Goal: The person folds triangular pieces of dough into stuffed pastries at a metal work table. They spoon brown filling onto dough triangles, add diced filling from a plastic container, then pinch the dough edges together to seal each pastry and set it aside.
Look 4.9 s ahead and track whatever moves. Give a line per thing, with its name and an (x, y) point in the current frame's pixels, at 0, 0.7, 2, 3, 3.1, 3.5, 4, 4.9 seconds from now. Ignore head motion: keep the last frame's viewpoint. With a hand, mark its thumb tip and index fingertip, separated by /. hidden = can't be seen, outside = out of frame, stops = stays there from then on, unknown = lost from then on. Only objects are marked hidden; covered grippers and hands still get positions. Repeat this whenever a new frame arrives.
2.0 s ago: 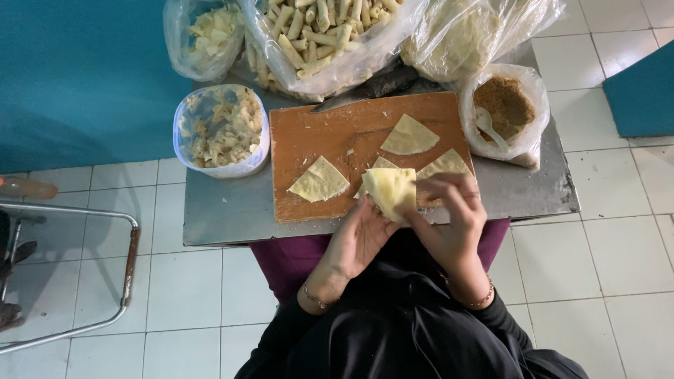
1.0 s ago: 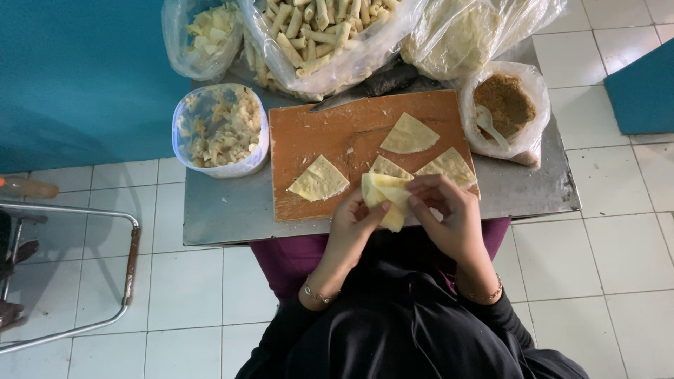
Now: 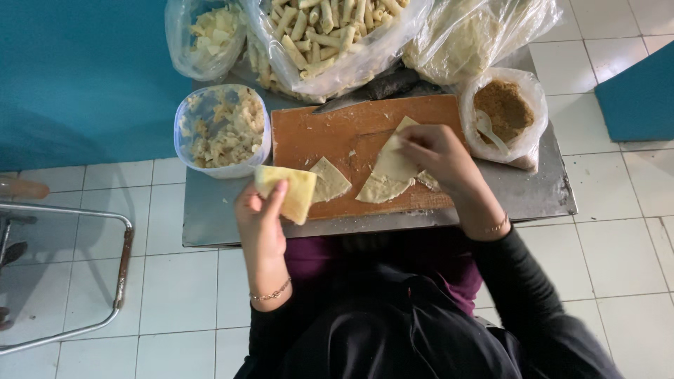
stack of triangular dough wrappers: (289, 192) (258, 201) (263, 210) (253, 212) stops
single triangular dough wrapper: (396, 156) (346, 127) (353, 133) stops
left hand: (282, 184)/(283, 179) (257, 195)/(250, 194) (276, 189)/(267, 191) (339, 203)/(335, 184) (339, 202)/(334, 185) (340, 204)/(335, 181) (338, 202)/(337, 182) (334, 204)/(328, 190)
right hand: (397, 148)/(395, 154) (348, 141)/(349, 135) (273, 142)/(251, 124) (352, 193)/(339, 165) (343, 200)/(333, 177) (337, 210)/(327, 177) (343, 203)/(350, 169) (346, 190)/(347, 162)

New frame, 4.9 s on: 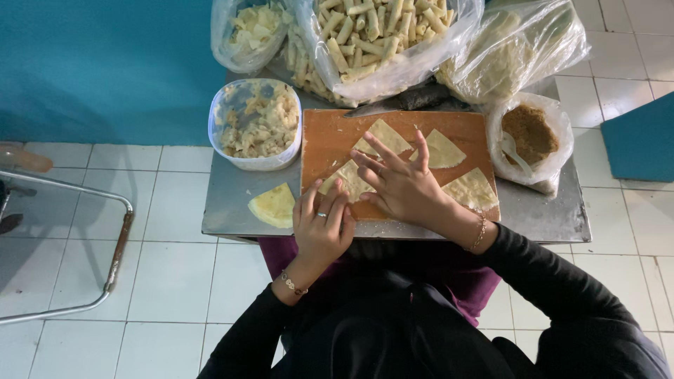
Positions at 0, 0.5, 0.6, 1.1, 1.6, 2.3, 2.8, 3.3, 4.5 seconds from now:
left hand: (346, 208)/(343, 194) (367, 219)/(370, 198) (388, 226)/(393, 204) (404, 221)/(404, 200) (403, 220)/(404, 199) (402, 220)/(404, 200) (407, 223)/(404, 200) (460, 227)/(464, 199) (459, 226)/(466, 197)
right hand: (360, 196)/(363, 169) (439, 187)/(422, 161) (440, 197)/(433, 162) (407, 222)/(399, 191) (416, 216)/(407, 178) (416, 208)/(405, 170) (489, 189)/(487, 171) (481, 206)/(492, 166) (486, 199)/(498, 179)

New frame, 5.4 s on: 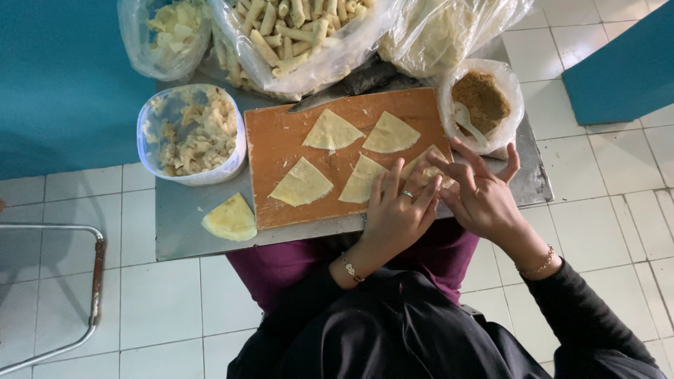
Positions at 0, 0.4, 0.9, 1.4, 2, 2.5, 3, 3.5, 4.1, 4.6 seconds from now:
left hand: (433, 203)/(436, 176) (434, 200)/(435, 175) (436, 201)/(434, 175) (443, 206)/(443, 196) (453, 206)/(447, 205) (453, 202)/(450, 193) (431, 184)/(424, 163) (431, 170)/(407, 145) (421, 168)/(403, 146) (418, 168)/(403, 153)
right hand: (442, 189)/(440, 161) (438, 183)/(437, 152) (466, 169)/(456, 147) (240, 165)/(232, 148) (207, 172)/(215, 164) (213, 151)/(215, 135) (433, 106)/(424, 80) (407, 135)/(394, 108) (406, 139)/(390, 116) (406, 152)/(388, 132)

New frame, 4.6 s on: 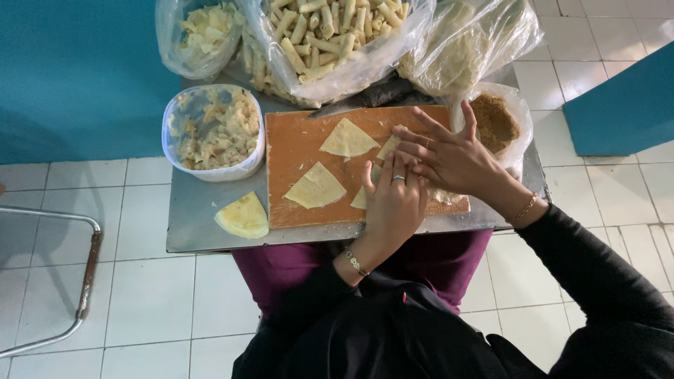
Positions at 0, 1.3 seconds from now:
left hand: (425, 182)/(410, 167) (362, 165)/(354, 153)
right hand: (414, 166)/(397, 146) (372, 150)/(354, 125)

